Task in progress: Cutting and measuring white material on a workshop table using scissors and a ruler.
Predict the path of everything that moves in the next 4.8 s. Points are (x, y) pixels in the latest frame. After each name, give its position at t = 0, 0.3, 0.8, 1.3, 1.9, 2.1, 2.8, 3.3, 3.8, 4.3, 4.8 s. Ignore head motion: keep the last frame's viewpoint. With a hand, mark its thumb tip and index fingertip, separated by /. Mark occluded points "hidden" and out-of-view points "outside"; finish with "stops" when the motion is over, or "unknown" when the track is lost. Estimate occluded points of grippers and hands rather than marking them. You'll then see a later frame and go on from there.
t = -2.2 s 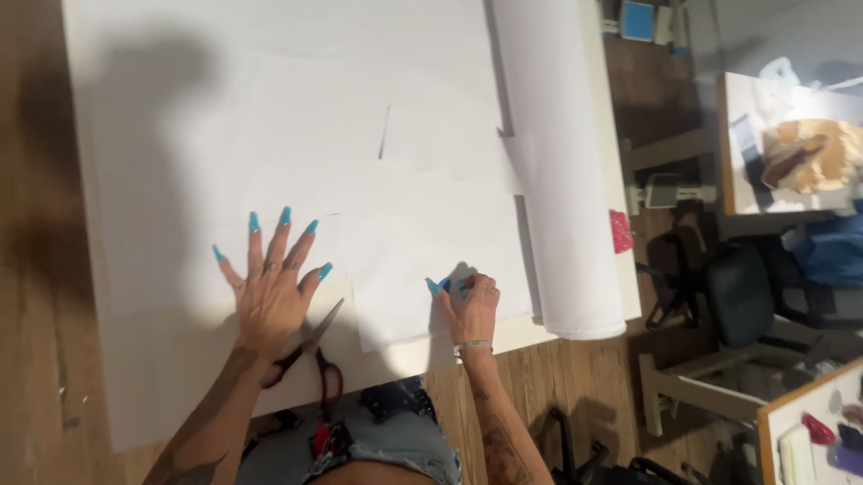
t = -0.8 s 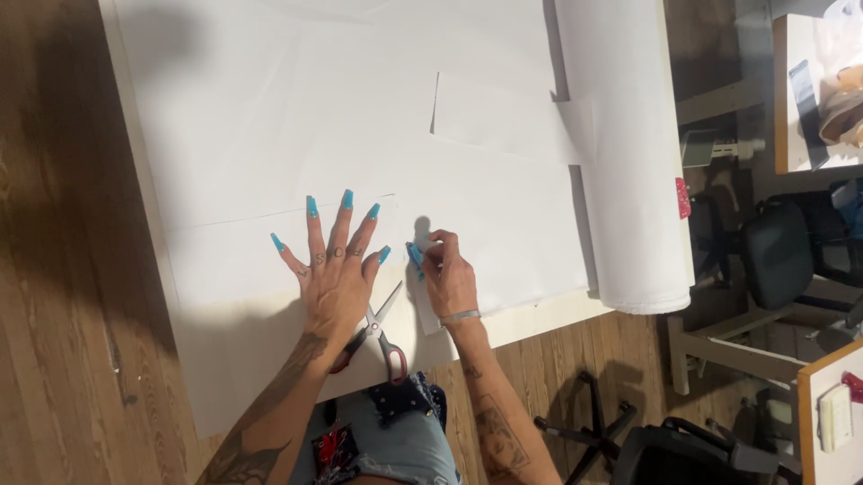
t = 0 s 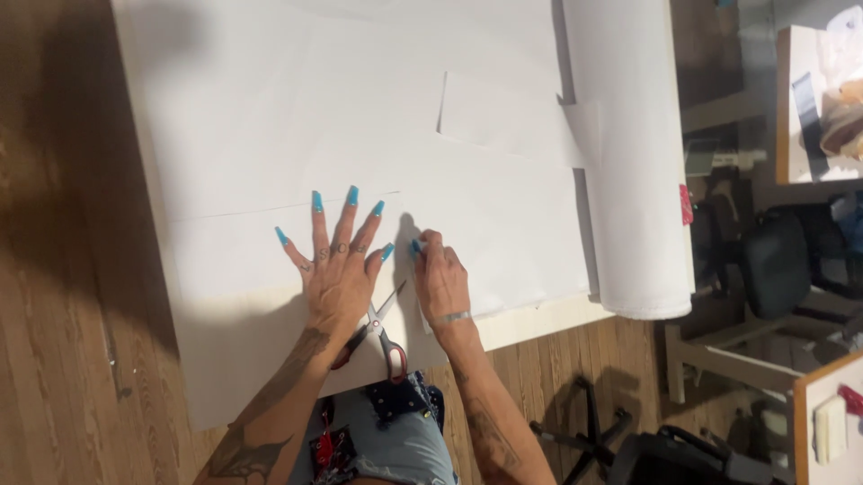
blue tailor's chalk: (417, 247) (410, 224) (410, 230) (408, 221) (406, 202) (408, 216) (406, 201) (444, 263) (471, 246) stops
right hand: (419, 261)/(420, 243) (417, 236)/(417, 218) (416, 243)/(418, 226) (414, 235)/(416, 217) (413, 217)/(413, 200) (410, 229)/(413, 213) (409, 214)/(411, 198) (440, 282)/(448, 264) (391, 266)/(410, 230) (360, 255)/(390, 210) (401, 237)/(427, 201)

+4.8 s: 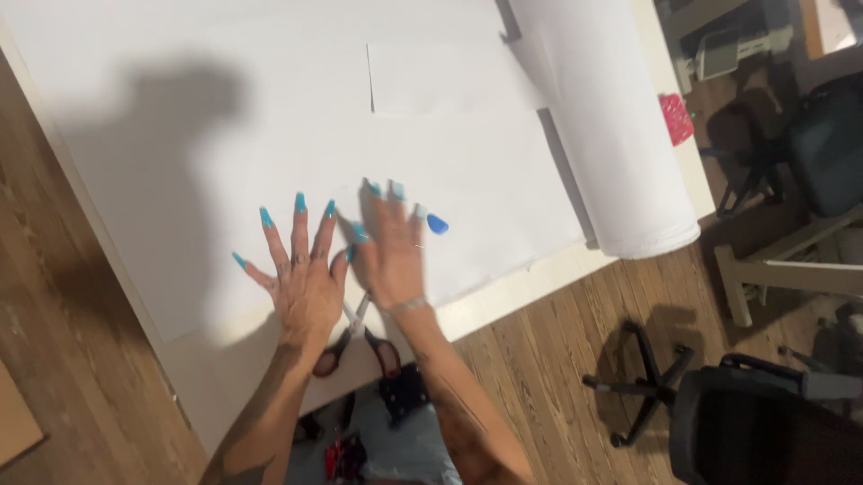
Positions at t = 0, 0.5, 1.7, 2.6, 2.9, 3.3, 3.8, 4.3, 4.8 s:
blue tailor's chalk: (437, 224) (438, 217) (337, 185) (350, 175) (366, 181) (366, 180) (368, 182) (342, 176) (326, 214)
right hand: (354, 233)/(372, 189) (438, 226)/(454, 215) (340, 187)/(349, 178) (355, 178)/(366, 171) (375, 183)/(388, 182) (373, 179)/(388, 181) (374, 181)/(387, 182) (350, 171)/(358, 174) (333, 217)/(341, 207)

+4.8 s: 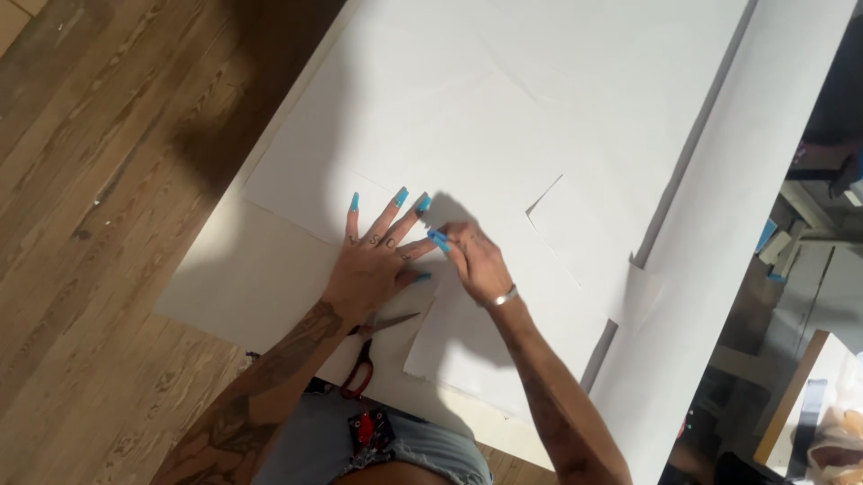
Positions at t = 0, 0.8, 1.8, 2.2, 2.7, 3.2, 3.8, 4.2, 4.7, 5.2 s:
blue tailor's chalk: (437, 236) (438, 232) (459, 207) (436, 205) (433, 200) (448, 214) (412, 188) (388, 179) (361, 162) (375, 169)
left hand: (423, 269)/(442, 236) (424, 270)/(427, 236) (395, 251)/(362, 198) (393, 250)/(360, 196) (388, 249)/(359, 197) (385, 249)/(361, 198) (392, 252)/(362, 199) stops
right hand: (438, 243)/(446, 241) (446, 241)/(450, 242) (463, 209)/(467, 210) (445, 211)/(448, 205) (439, 207)/(444, 201) (448, 218)/(455, 213) (415, 195)/(422, 192) (385, 184)/(397, 180) (364, 166)/(372, 160) (377, 175)/(383, 168)

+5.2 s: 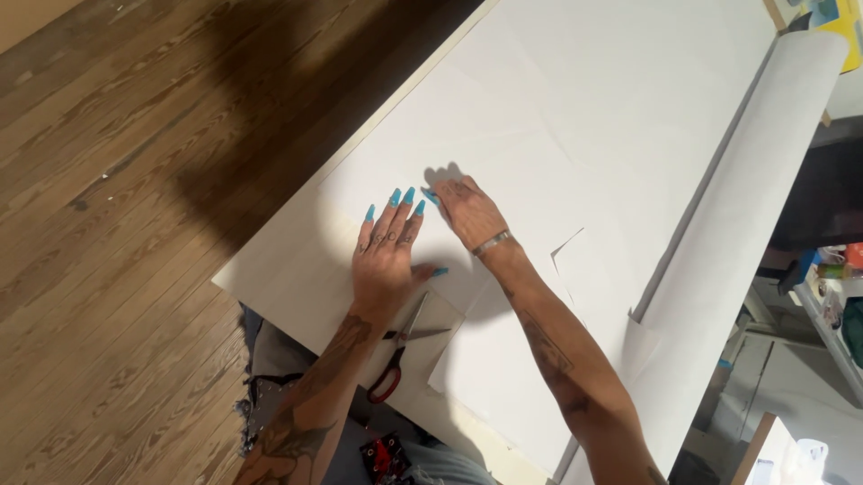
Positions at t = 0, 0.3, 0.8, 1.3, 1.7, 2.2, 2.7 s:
blue tailor's chalk: (430, 193) (417, 171) (388, 147) (373, 141) (373, 142) (480, 275) (510, 361)
right hand: (432, 198)/(437, 194) (417, 178)/(424, 179) (391, 153)/(400, 154) (378, 145)/(381, 145) (377, 145)/(381, 143) (490, 285)/(492, 290) (521, 365)/(523, 376)

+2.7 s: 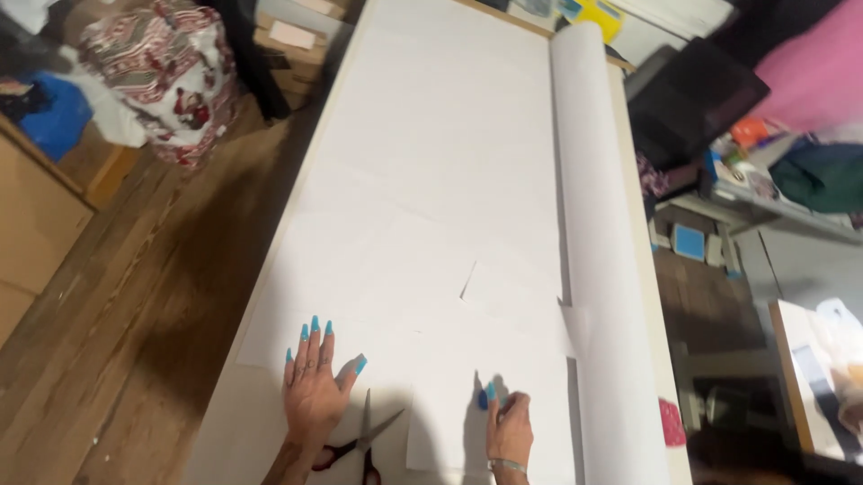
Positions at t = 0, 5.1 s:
left hand: (360, 361)/(329, 325) (102, 369)/(115, 390)
right hand: (491, 397)/(501, 404) (333, 439)/(362, 424)

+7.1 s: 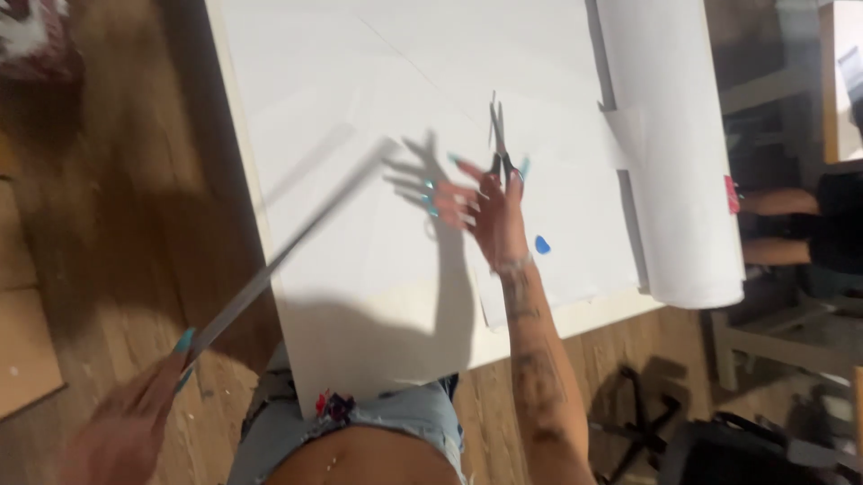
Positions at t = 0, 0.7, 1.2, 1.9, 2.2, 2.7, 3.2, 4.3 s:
blue tailor's chalk: (542, 245) (542, 245) (542, 245) (542, 245) (542, 245) (548, 266) (500, 288) (497, 272)
long metal ruler: (276, 265) (408, 341) (435, 286) (463, 281) (472, 287) stops
left hand: (163, 402)/(181, 348) (254, 361)/(312, 341) (384, 211)/(432, 209) (466, 267)/(454, 200) (466, 273)/(457, 205) (473, 277)/(461, 204) stops
right hand: (514, 175)/(460, 162) (547, 316)/(541, 302) (483, 387)/(488, 416) (499, 378)/(493, 396) (554, 286)/(575, 279) (537, 266)/(548, 267) (497, 293)/(501, 296) (500, 279)/(498, 287)

